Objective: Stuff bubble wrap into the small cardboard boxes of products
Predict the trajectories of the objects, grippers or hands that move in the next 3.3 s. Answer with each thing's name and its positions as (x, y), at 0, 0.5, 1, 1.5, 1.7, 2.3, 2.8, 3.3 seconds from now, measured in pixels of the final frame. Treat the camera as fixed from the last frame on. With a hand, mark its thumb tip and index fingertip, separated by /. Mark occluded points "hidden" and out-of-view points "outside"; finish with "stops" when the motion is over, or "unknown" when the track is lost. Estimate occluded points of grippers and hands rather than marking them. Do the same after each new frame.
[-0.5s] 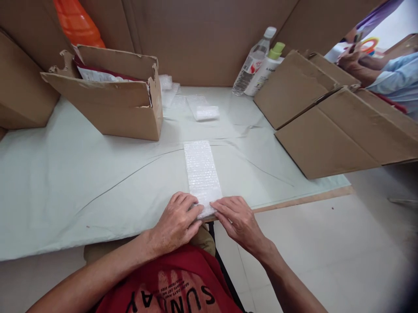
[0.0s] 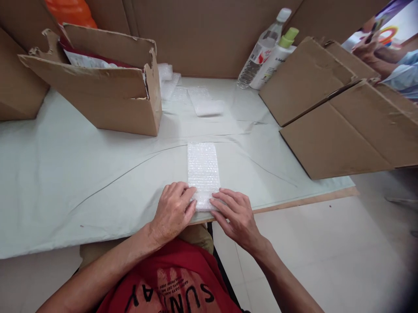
long bubble wrap strip: (203, 177) (201, 181) (199, 184) (191, 193) (197, 189) (210, 181) (72, 99) (103, 144)
cardboard box with maroon and white snack packets: (108, 85) (108, 85) (108, 85) (108, 85) (108, 85) (104, 106) (103, 144) (86, 136)
left hand: (195, 201)/(197, 193) (193, 200)/(195, 191) (188, 190)/(187, 179) (186, 196)/(178, 170) (157, 169)/(153, 144) (81, 108)/(102, 109) (32, 189)/(40, 183) (17, 178)/outside
right hand: (217, 209)/(211, 202) (213, 208)/(208, 198) (207, 202)/(203, 192) (201, 201)/(203, 179) (202, 190)/(201, 188) (215, 184)/(215, 179) (96, 98)/(110, 102) (114, 119)/(126, 121)

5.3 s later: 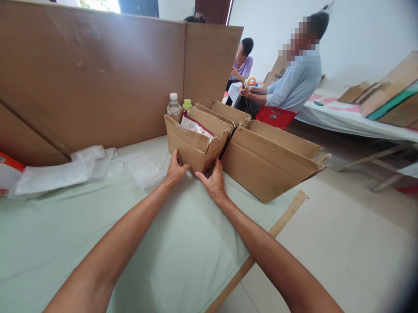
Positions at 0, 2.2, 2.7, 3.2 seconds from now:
cardboard box with maroon and white snack packets: (196, 142) (182, 141) stops
left hand: (189, 165)/(180, 147) (131, 258)/(137, 243) outside unknown

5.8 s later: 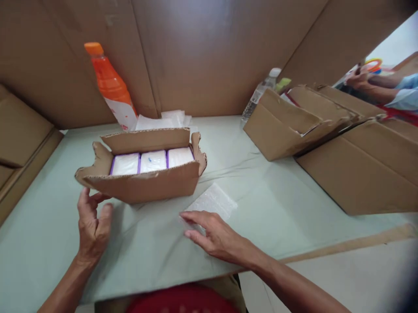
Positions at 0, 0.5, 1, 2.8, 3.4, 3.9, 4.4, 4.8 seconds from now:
cardboard box with purple and white packs: (149, 170) (149, 170) (149, 170) (154, 174) (163, 162) (314, 206) (330, 185) (316, 180)
clear bubble wrap sheet: (212, 207) (194, 220) (194, 223) (159, 155) (380, 165) stops
left hand: (110, 204)/(92, 186) (173, 245)/(181, 241) (161, 240)/(162, 243) (114, 156)/(119, 158) (129, 184)/(126, 172) (261, 190)/(264, 173) (307, 201)/(300, 171) (283, 248)/(293, 233)
right hand: (188, 233)/(179, 218) (202, 226)/(194, 220) (221, 209)/(219, 208) (194, 149)/(180, 154) (195, 181)/(194, 166) (354, 261)/(357, 251) (354, 238)/(374, 225) (325, 250)/(315, 238)

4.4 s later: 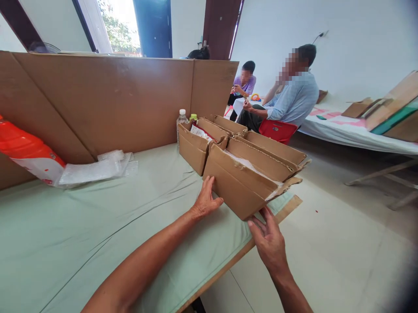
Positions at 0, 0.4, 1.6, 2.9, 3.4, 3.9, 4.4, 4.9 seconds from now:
cardboard box with purple and white packs: (245, 181) (233, 176) stops
cardboard box with red and yellow snack packets: hidden hidden hidden (30, 232) (39, 211) (34, 212) (12, 218) (12, 218)
white bubble wrap piece: (88, 172) (88, 172) (88, 172) (88, 172) (96, 171) (106, 170) (96, 243) (106, 258)
left hand: (221, 200)/(214, 177) (211, 254)/(217, 234) unknown
right hand: (249, 220)/(260, 204) (239, 240)/(235, 231) outside (94, 241)/(99, 222) (119, 174)/(115, 166) (120, 174)/(121, 175) (82, 282)/(80, 290) (116, 286)/(110, 266)

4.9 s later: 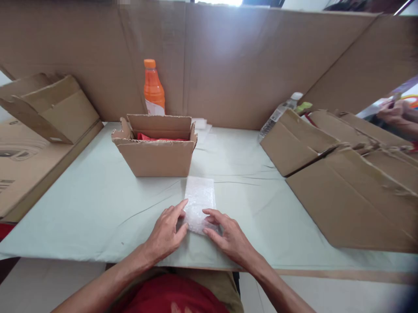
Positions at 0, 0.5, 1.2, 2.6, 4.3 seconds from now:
cardboard box with red and yellow snack packets: (158, 148) (158, 148) (158, 148) (158, 148) (159, 179)
white bubble wrap piece: (200, 204) (200, 204) (199, 217) (198, 227) (220, 150)
left hand: (184, 222)/(188, 200) (184, 216)/(188, 199) (184, 226)/(191, 209) (201, 247)/(187, 204) (117, 221)/(126, 204)
right hand: (206, 228)/(201, 211) (216, 230)/(209, 223) (212, 230)/(209, 218) (206, 227)/(203, 218) (213, 153)/(208, 143)

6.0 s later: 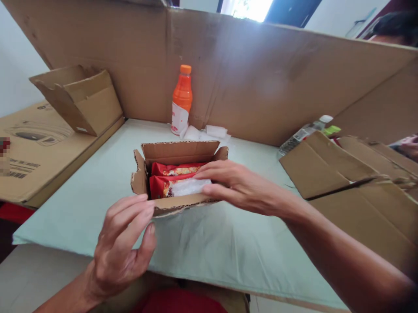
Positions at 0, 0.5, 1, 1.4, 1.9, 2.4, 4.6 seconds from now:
cardboard box with red and yellow snack packets: (183, 180) (183, 179) (256, 200) (266, 189) (309, 169) (309, 170) (294, 163)
white bubble wrap piece: (189, 186) (271, 198) (271, 198) (271, 198) (271, 198) (271, 198) hidden
cardboard box with red and white snack packets: (84, 101) (84, 101) (84, 101) hidden hidden hidden (174, 177)
left hand: (147, 221)/(155, 205) (157, 207)/(148, 193) (213, 198)/(202, 183) (238, 188)/(219, 171) (279, 183)/(267, 167) (275, 162)/(267, 145) (122, 197)/(135, 166)
right hand: (204, 188)/(197, 187) (217, 197)/(216, 187) (290, 258)/(290, 246) (289, 221)/(287, 206) (297, 206)/(303, 197) (299, 209)/(306, 197) (273, 204)/(272, 201)

